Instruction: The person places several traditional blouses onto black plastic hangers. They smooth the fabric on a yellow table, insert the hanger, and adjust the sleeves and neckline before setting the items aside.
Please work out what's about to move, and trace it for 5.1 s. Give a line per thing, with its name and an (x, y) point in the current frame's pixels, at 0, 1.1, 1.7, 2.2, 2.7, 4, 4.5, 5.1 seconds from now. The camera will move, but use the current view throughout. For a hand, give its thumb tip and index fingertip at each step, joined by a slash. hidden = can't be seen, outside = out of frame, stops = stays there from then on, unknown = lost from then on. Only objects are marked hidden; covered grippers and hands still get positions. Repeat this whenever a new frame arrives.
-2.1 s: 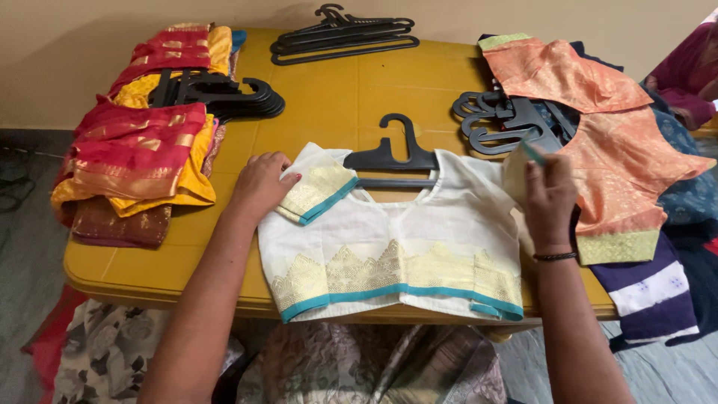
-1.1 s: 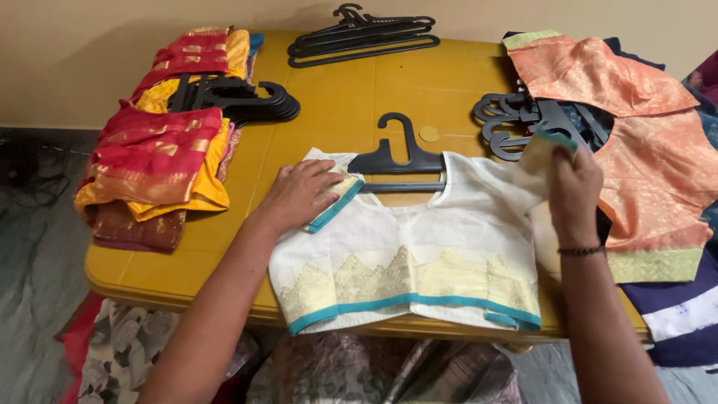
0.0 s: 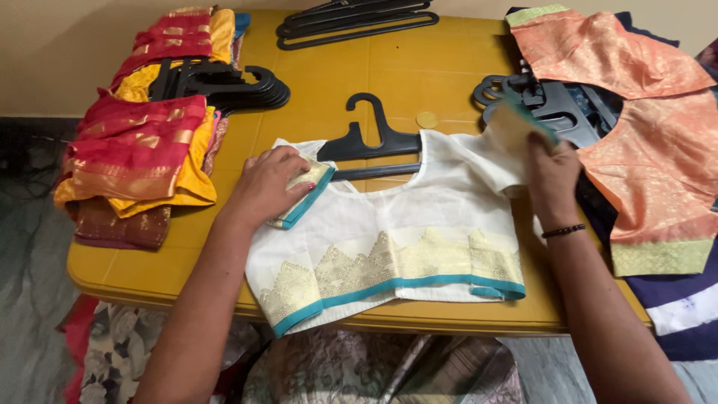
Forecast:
white blouse with teal trim: (387, 233) (378, 233) (381, 221) (362, 217) (373, 230) outside outside outside
black plastic hanger: (370, 146) (364, 145) (364, 145) (353, 157) (373, 148) outside outside outside
left hand: (309, 189)/(305, 170) (333, 202)/(321, 157) (316, 179)/(305, 153) (304, 169)/(269, 147) (291, 167)/(291, 156) outside outside outside
right hand: (527, 139)/(521, 142) (431, 209)/(433, 169) (446, 214)/(449, 175) unknown

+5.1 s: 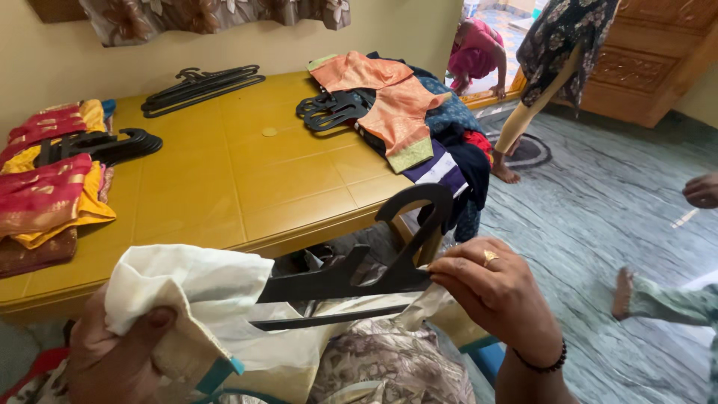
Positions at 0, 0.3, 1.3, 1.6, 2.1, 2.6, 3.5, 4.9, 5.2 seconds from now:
white blouse with teal trim: (264, 342) (261, 343) (277, 330) (269, 334) (268, 327) (265, 321) (261, 307) hidden (412, 109)
black plastic hanger: (365, 281) (367, 280) (389, 282) (379, 291) (372, 284) (373, 296) (384, 271) hidden (359, 112)
left hand: (155, 304)/(143, 272) (157, 305)/(142, 273) (181, 299)/(173, 271) (169, 300)/(156, 278) (147, 311)/(128, 298) (131, 310)/(120, 301) (104, 322)/(91, 323) (282, 310)/(304, 314) (300, 323)/(307, 319)
right hand: (434, 280)/(436, 265) (444, 283)/(435, 265) (425, 277)/(435, 271) (426, 294)/(423, 277) (415, 280)/(436, 263) (408, 309)/(414, 297) (417, 283)/(421, 276) unknown

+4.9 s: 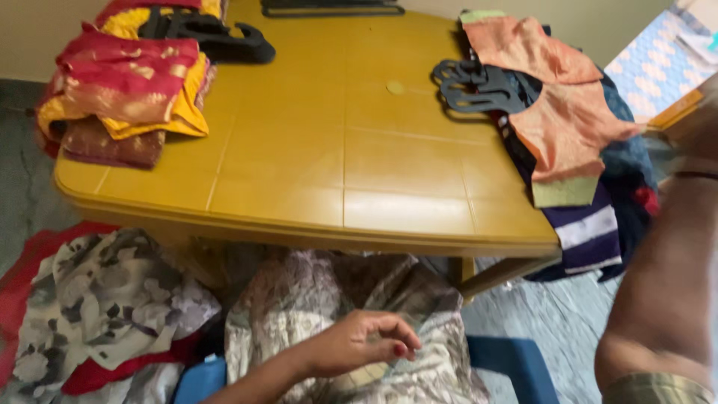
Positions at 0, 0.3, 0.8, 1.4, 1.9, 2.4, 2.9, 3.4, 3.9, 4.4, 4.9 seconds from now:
red and gold blouse: (123, 73) (123, 73) (123, 73) (123, 73) (128, 83) (130, 80) (114, 32) (248, 42) (457, 233) (369, 199) (382, 192)
black slotted plastic hanger: (191, 30) (191, 30) (191, 30) (191, 30) (202, 44) (193, 31) outside outside (459, 77) (370, 109) (387, 105)
left hand: (404, 348)/(415, 349) (398, 344)/(402, 338) (390, 333)/(390, 327) (330, 138)/(322, 134) (198, 70)/(169, 59) (186, 68)/(161, 52) (148, 16)/outside outside (301, 87)/(307, 88) (334, 96)/(334, 77) (365, 122)/(364, 106)

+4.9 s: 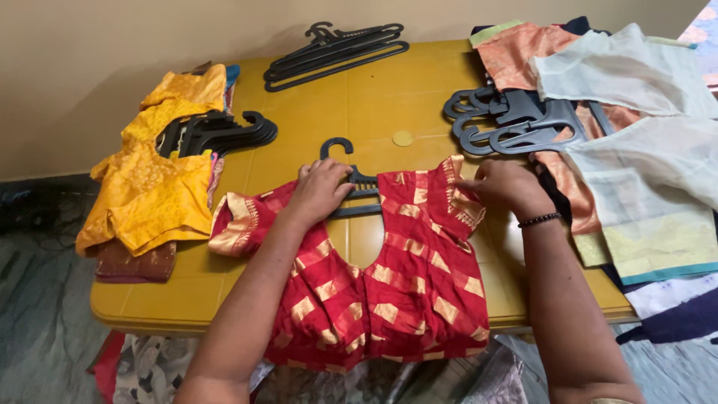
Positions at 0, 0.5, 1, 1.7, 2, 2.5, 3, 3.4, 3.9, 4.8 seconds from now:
red and gold blouse: (365, 281) (352, 282) (349, 289) (352, 270) (354, 265) (354, 263) (355, 263) (356, 262) (351, 261) (333, 294)
black slotted plastic hanger: (350, 189) (330, 192) (355, 178) stops
left hand: (351, 187)/(349, 168) (374, 203)/(373, 194) (291, 179)/(287, 173) (304, 167)/(300, 158) (250, 172)/(226, 155) (251, 169)/(238, 155) (246, 189)/(235, 191) (239, 189)/(230, 190) (296, 193)/(289, 170) (332, 298)/(320, 249)
right hand: (465, 177)/(484, 186) (471, 168)/(474, 162) (368, 227)/(367, 187) (393, 199)/(394, 167) (394, 198)/(396, 165) (397, 197)/(396, 165) (396, 198)/(397, 166) (396, 199)/(397, 167) (394, 199)/(396, 165) (397, 304)/(398, 261)

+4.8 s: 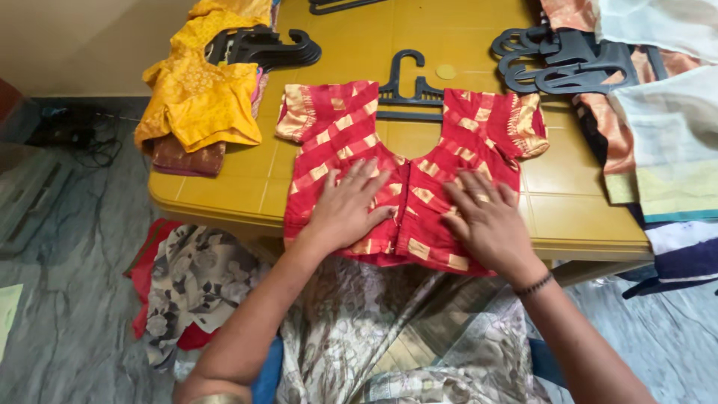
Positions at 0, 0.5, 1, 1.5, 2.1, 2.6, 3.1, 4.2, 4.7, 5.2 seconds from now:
red and gold blouse: (406, 180) (422, 199) (418, 184) (415, 186) (414, 188) (419, 206) (423, 189) (432, 185) (446, 178) (415, 186)
left hand: (389, 204)/(381, 163) (319, 214)/(307, 197) (303, 214)/(298, 224) (290, 225)/(290, 230) (298, 247)/(299, 244) (354, 206)/(337, 182) (348, 201)/(337, 172) (354, 194)/(329, 167) (402, 186)/(373, 151) (345, 203)/(331, 180)
right hand: (448, 215)/(453, 179) (572, 256)/(565, 253) (525, 260)/(503, 261) (516, 259)/(513, 271) (526, 250)/(525, 254) (456, 236)/(475, 208) (481, 230)/(512, 191) (503, 198)/(528, 167) (486, 190)/(517, 159) (498, 202)/(515, 178)

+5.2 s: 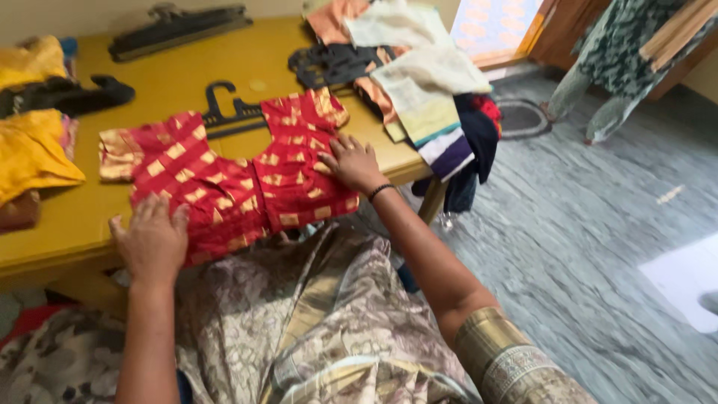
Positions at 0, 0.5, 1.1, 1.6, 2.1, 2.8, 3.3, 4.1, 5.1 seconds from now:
red and gold blouse: (249, 174) (253, 176) (258, 177) (265, 166) (278, 170) (263, 170) stops
left hand: (186, 206)/(165, 192) (226, 198)/(191, 173) (208, 176)/(185, 165) (233, 194)/(194, 166) (217, 179)/(189, 158) (199, 210)/(176, 189) (231, 184)/(201, 163) (188, 213)/(158, 193) (249, 203)/(220, 177)
right hand: (319, 166)/(327, 148) (299, 172)/(315, 143) (294, 163)/(309, 137) (312, 160)/(328, 133) (321, 160)/(336, 136) (336, 166)/(348, 143) (292, 173)/(306, 143) (330, 161)/(344, 138) (313, 179)/(319, 158)

